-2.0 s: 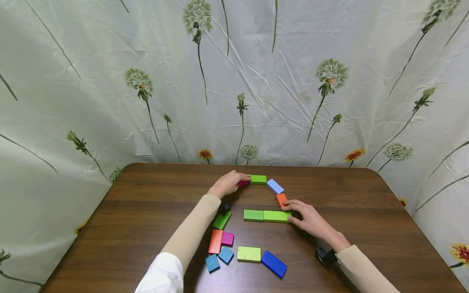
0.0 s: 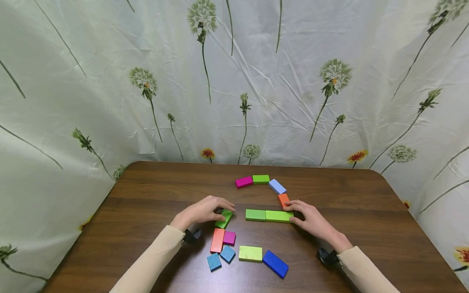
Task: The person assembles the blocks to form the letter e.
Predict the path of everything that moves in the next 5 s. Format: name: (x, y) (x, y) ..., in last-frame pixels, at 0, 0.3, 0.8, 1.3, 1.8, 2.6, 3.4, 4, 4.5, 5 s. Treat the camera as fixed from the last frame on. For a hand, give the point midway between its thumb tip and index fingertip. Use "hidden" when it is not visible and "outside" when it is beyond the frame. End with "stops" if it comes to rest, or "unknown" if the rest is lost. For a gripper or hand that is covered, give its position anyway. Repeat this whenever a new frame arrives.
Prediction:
green rectangular block: (224, 219) (225, 219) (226, 217) (228, 210) (228, 206) (232, 199) (233, 196) stops
left hand: (228, 217) (227, 223) (227, 222) (230, 217) (230, 210) (234, 202) (235, 198) (236, 195) stops

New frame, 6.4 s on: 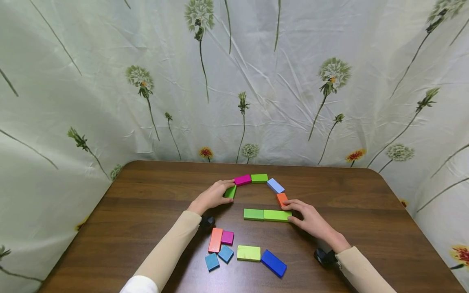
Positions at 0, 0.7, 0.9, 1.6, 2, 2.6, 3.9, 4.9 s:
orange rectangular block: (215, 240) (215, 240) (215, 240) (215, 240) (216, 241) (215, 240) (227, 215) (227, 212)
left hand: (232, 193) (229, 193) (226, 196) (219, 229) (219, 241) (217, 241) (227, 215) (227, 213)

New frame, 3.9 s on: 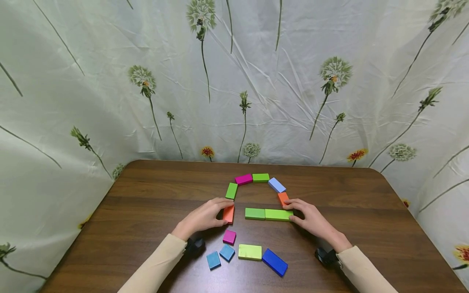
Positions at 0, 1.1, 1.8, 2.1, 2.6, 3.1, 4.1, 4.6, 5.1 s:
magenta square block: (229, 237) (229, 237) (229, 237) (229, 237) (229, 238) (227, 236) (233, 226) (236, 215) (239, 212)
left hand: (228, 214) (228, 212) (227, 216) (229, 232) (229, 240) (227, 238) (232, 228) (237, 216) (240, 213)

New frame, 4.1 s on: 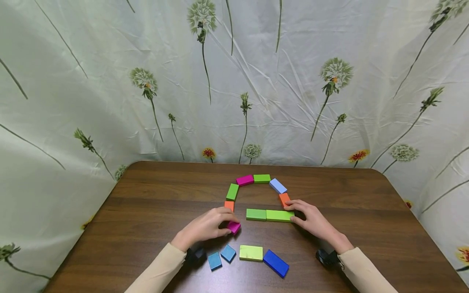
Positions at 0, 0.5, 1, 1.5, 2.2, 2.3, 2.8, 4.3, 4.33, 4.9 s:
magenta square block: (234, 227) (238, 216) stops
pale lime rectangular block: (251, 253) (251, 253) (251, 253) (251, 253) (251, 253) (251, 253) (251, 253) (237, 237) (236, 237) (233, 236)
left hand: (233, 229) (238, 217) (241, 214) (239, 215) (237, 216) (237, 219) (244, 251) (231, 236) stops

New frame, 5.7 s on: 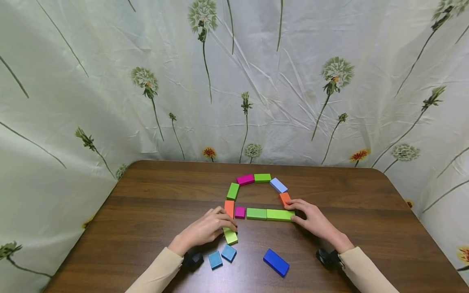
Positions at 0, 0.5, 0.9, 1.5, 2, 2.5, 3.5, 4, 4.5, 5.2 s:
left hand: (228, 231) (228, 233) (228, 234) (231, 255) (233, 256) (235, 255) (234, 253) (230, 253) (219, 265) (218, 267)

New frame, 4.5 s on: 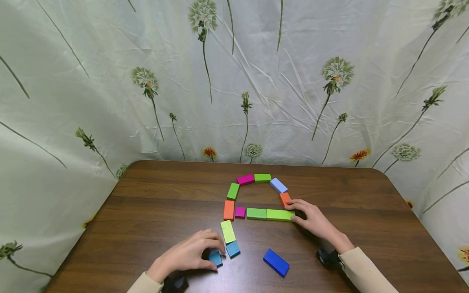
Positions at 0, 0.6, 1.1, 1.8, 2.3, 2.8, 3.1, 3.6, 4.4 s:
teal square block: (215, 260) (216, 260) (231, 262) (241, 263) (240, 263) (240, 261) (240, 261) (240, 260) hidden
left hand: (219, 265) (217, 267) (232, 266) (242, 268) (242, 267) (239, 263) (239, 262) (242, 263) (271, 265)

